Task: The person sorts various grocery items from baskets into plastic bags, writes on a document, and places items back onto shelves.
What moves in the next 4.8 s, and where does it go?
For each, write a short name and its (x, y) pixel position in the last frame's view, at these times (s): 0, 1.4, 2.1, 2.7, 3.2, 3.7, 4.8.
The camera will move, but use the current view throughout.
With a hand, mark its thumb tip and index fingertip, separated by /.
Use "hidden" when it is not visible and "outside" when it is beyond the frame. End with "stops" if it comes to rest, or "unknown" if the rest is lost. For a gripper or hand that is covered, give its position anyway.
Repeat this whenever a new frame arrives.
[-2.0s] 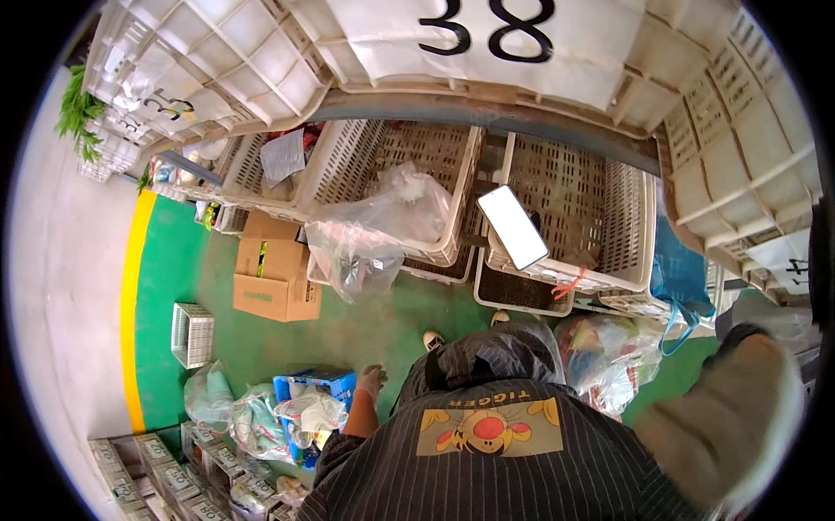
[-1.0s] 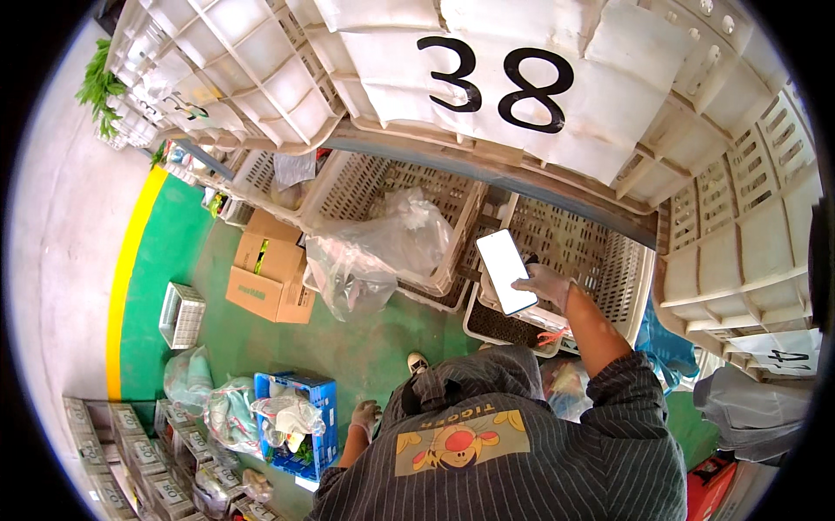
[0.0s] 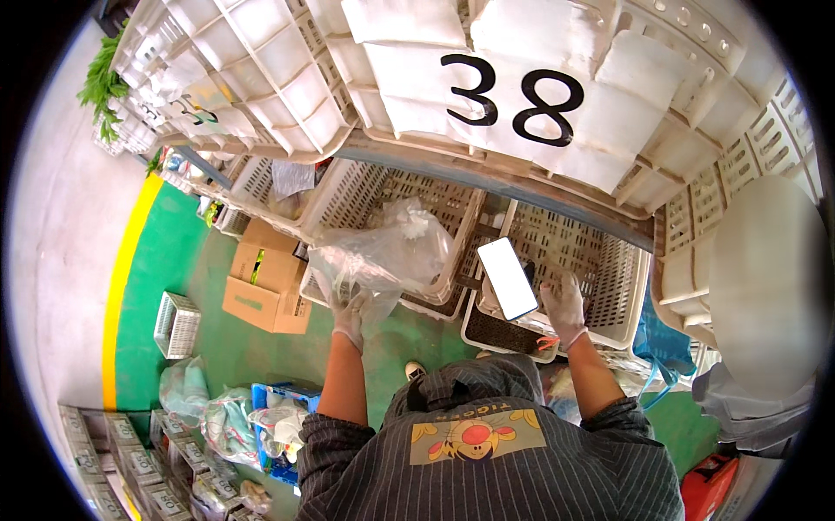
pale green mesh drawstring bag: hidden hidden (153, 444) (219, 428) (189, 427) (195, 401) (208, 309)
left hand: (358, 293)/(341, 284) (333, 440)/(336, 439) (320, 464)/(324, 461) (274, 420)/(281, 420) (200, 438)/(201, 436) (178, 409)/(180, 405) (247, 344)/(253, 339)
right hand: (544, 287)/(553, 269) (111, 384)/(110, 390) (160, 409)/(161, 409) (223, 422)/(224, 417) (210, 437)/(208, 437) (185, 379)/(186, 367) (162, 300)/(167, 304)

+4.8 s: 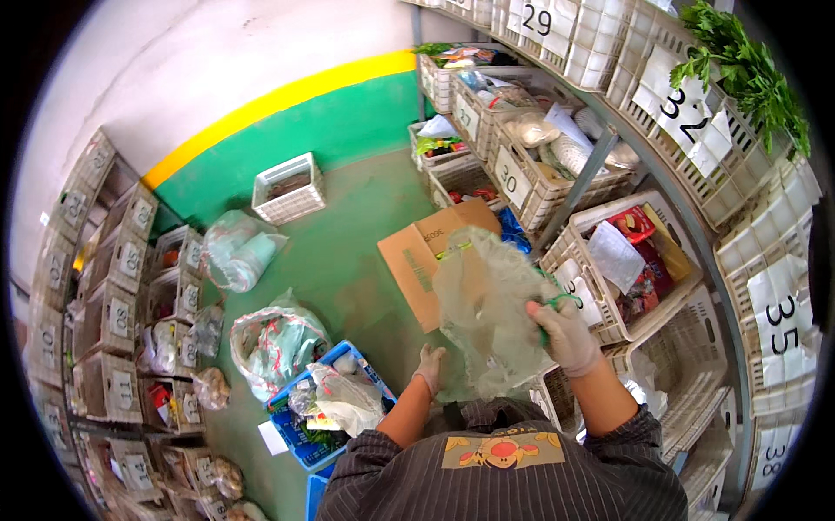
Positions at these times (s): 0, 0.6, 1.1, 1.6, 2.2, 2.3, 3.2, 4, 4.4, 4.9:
pale green mesh drawstring bag: (489, 310) (517, 348) (491, 303) (542, 281) (511, 302) (512, 300) (475, 308) (460, 269) (467, 251) (469, 247)
printed paper sheets: (616, 257) (616, 257) (628, 257) (558, 299) (498, 298) (499, 297) (482, 372) (414, 258) (434, 254) (449, 259)
clear bag of pale yellow produce: hidden hidden (604, 262) (604, 262) (593, 280) (596, 278) (465, 316) (485, 235) stops
dark cola bottles with red labels: hidden hidden hidden hidden hidden hidden (632, 283) (632, 283) (626, 278) (614, 266)
left hand: (449, 345)/(448, 339) (410, 315)/(419, 303) (463, 325)/(472, 304) (524, 281)/(533, 295) (476, 300)/(478, 296) (475, 299)/(478, 295) (444, 357)/(454, 330) (397, 268)/(413, 262) (416, 259)/(429, 258) (427, 268)/(442, 264)
right hand: (535, 306)/(528, 312) (621, 375)/(617, 375) (616, 283)/(625, 259) (571, 301)/(561, 283) (607, 291)/(609, 288) (610, 290)/(611, 289) (491, 271)/(481, 267) (476, 297)/(476, 297) (619, 273)/(642, 262) (628, 237)/(607, 233)

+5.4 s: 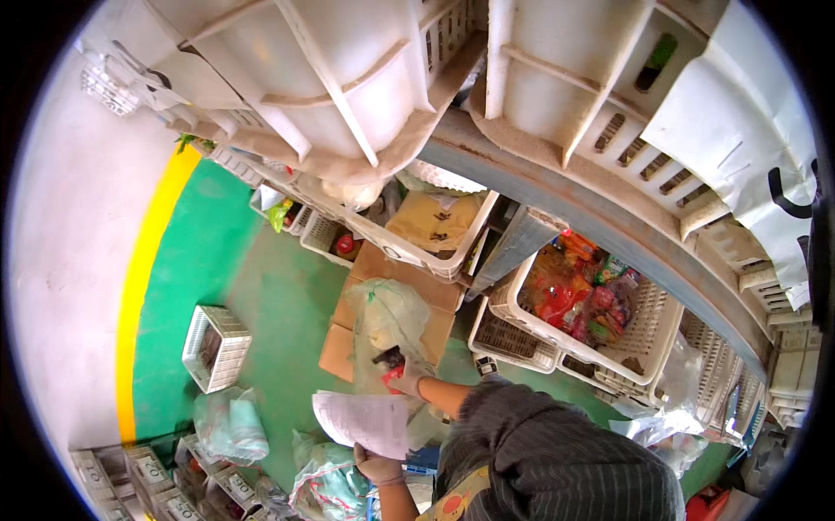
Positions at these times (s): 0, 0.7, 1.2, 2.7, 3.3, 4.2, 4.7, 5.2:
pale green mesh drawstring bag: (390, 341) (390, 347) (386, 358) (405, 347) (403, 350) (415, 421) (368, 369) (341, 381)
printed paper sheets: (363, 422) (378, 411) (360, 412) (369, 404) (372, 401) (345, 419) (305, 415) (215, 382)
dark cola bottles with red labels: (391, 367) (430, 374) (430, 374) (430, 374) (430, 374) hidden hidden hidden
red snack box: hidden hidden (558, 314) (424, 323) stops
maroon pouch and green packet bunch: (620, 230) (620, 230) (620, 230) hidden hidden (380, 382) (392, 392) (374, 374)
left hand: (356, 444)/(363, 422) (369, 435)/(377, 420) (359, 433)/(365, 419) (362, 424)/(372, 412) (367, 422)/(375, 413) (350, 440)/(352, 426) (311, 441)/(313, 430) (240, 426)/(233, 407)
right hand: (385, 375)/(391, 360) (577, 233)/(581, 227) (572, 373)/(576, 338) (630, 241)/(637, 231) (622, 235)/(631, 226) (409, 343)/(408, 324) (401, 417)/(401, 409) (410, 384)/(427, 368)

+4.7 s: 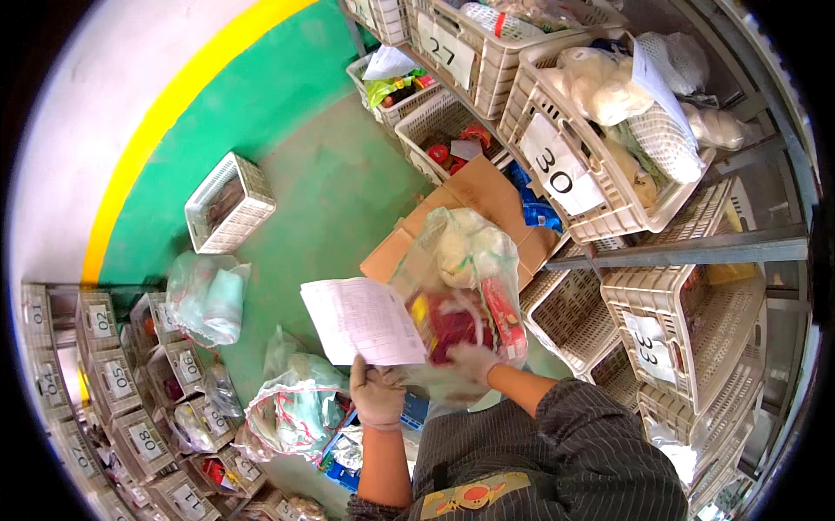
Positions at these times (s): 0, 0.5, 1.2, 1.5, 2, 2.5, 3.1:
pale green mesh drawstring bag: (457, 293) (490, 296) (528, 270) (513, 273) (519, 283) (477, 281) (498, 293)
printed paper sheets: (364, 320) (315, 219) (446, 312) (431, 333) (421, 304) (333, 306) (384, 306)
maroon pouch and green packet bunch: (450, 328) (455, 301) stops
red and orange snack packets: (677, 304) (677, 304) (677, 304) (662, 304) (770, 358) (442, 289) (479, 320)
left hand: (355, 358)/(368, 346) (333, 320)/(320, 278) (419, 348)/(441, 333) (411, 368)/(434, 349) (404, 345)/(423, 329) (326, 344)/(341, 327) (359, 341)/(380, 335)
right hand: (452, 361)/(451, 352) (528, 331)/(539, 319) (668, 319)/(686, 299) (644, 312)/(659, 289) (762, 366)/(766, 356) (460, 303)/(460, 301) (658, 315)/(667, 290)

